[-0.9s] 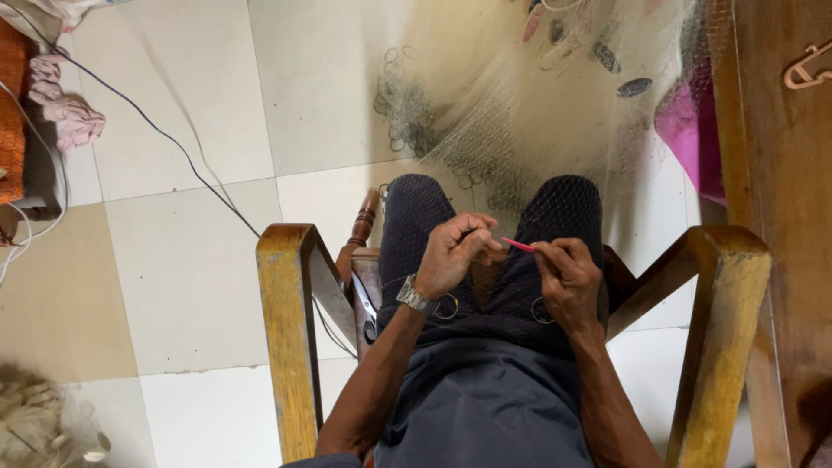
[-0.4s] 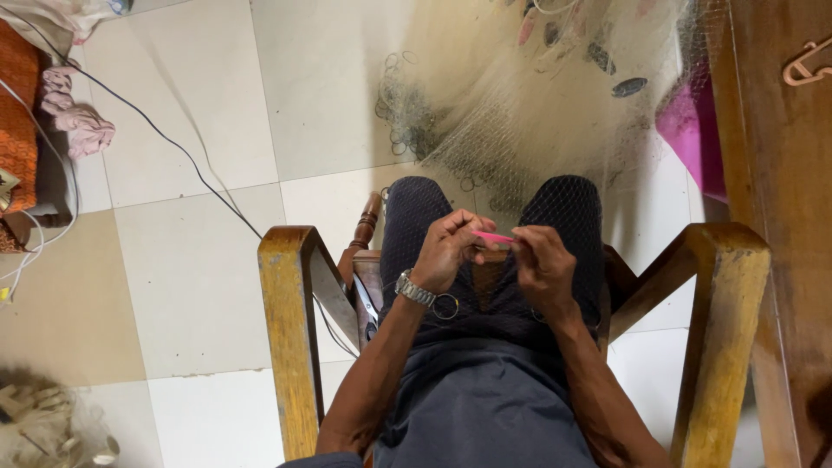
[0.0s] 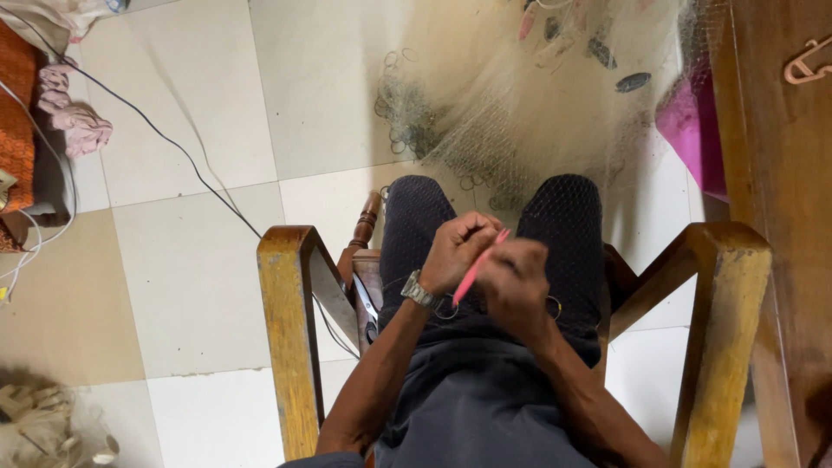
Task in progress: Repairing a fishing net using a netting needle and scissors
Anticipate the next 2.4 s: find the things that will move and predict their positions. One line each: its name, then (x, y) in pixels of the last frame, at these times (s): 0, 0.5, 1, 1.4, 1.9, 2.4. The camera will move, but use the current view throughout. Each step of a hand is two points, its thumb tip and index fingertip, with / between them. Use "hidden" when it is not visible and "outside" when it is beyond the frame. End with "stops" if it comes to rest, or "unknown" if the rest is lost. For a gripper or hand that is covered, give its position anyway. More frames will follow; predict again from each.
pink netting needle: (480, 265) (641, 395) (691, 170) (606, 208) (510, 228) (506, 235)
translucent fishing net: (520, 124) (509, 121) (507, 111) (508, 106) (475, 95) (475, 95)
left hand: (494, 228)/(494, 236) (488, 232)/(495, 234) (447, 236)/(446, 236) (432, 294)/(433, 288) (427, 244)/(410, 222) (430, 245)/(413, 224)
right hand: (485, 269)/(483, 273) (725, 426)/(651, 390) (681, 169)/(698, 175) (603, 212)/(604, 207) (519, 230)/(517, 227) (515, 235)/(509, 236)

